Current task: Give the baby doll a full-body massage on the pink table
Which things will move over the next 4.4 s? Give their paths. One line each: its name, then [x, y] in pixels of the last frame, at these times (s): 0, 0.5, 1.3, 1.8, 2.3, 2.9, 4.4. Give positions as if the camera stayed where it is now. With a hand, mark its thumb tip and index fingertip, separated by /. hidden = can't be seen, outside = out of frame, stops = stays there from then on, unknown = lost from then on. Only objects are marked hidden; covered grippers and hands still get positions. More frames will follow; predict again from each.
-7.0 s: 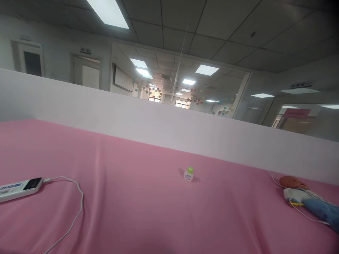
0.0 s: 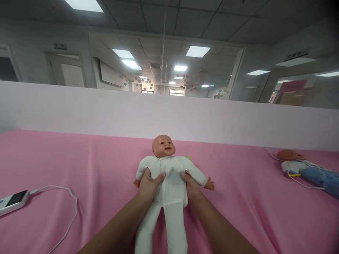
left hand: [165, 171]/[159, 167] [164, 177]/[161, 170] [162, 180]/[155, 184] [163, 157]/[161, 154] [164, 151]/[163, 148] [167, 154]/[164, 149] [164, 153]/[163, 149]
right hand: [180, 170]/[174, 167] [172, 175]/[171, 173] [174, 178]/[182, 188] [174, 159]/[179, 156] [174, 151]/[172, 150] [169, 154]/[171, 151] [172, 154]/[171, 150]

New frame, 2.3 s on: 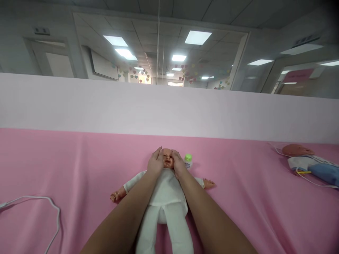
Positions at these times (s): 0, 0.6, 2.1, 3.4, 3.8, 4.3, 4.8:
right hand: [173, 150]/[171, 149] [167, 154]/[170, 150] [171, 154]/[170, 149] [168, 155]/[171, 149] [173, 157]/[174, 151] [171, 156]/[174, 151] [170, 155]/[173, 151]

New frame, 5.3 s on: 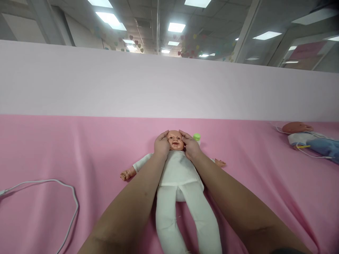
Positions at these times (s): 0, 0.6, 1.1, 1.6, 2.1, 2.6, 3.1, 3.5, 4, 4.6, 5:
left hand: [168, 138]/[169, 131] [172, 134]/[169, 131] [168, 136]/[168, 131] [173, 135]/[169, 131] [168, 136]/[168, 131] [173, 136]/[168, 131] [167, 136]/[168, 131] [172, 136]/[168, 132] [168, 134]/[167, 130] [177, 143]/[166, 130] [174, 141]/[165, 130]
right hand: [180, 136]/[180, 131] [176, 135]/[178, 131] [179, 135]/[179, 131] [177, 136]/[179, 131] [179, 134]/[179, 131] [176, 136]/[178, 131] [179, 134]/[178, 131] [176, 136]/[178, 131] [179, 133]/[176, 130] [175, 144]/[181, 128] [175, 142]/[180, 128]

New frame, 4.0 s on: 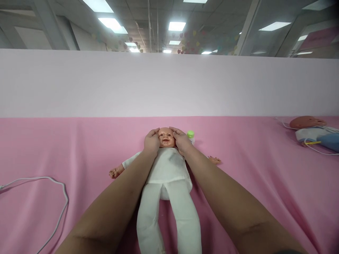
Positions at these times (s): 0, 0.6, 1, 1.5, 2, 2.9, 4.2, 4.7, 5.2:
left hand: [160, 132]/[160, 129] [168, 141]/[159, 128] [166, 139]/[159, 129] [162, 134]/[159, 129] [167, 139]/[161, 130] [166, 138]/[159, 129] [163, 137]/[156, 130] [163, 138]/[155, 130] [158, 134]/[156, 130]
right hand: [171, 131]/[169, 128] [165, 142]/[174, 126] [166, 140]/[173, 126] [172, 130]/[170, 126] [166, 139]/[171, 126] [166, 138]/[170, 126] [165, 137]/[170, 127] [165, 139]/[170, 126] [172, 132]/[169, 127]

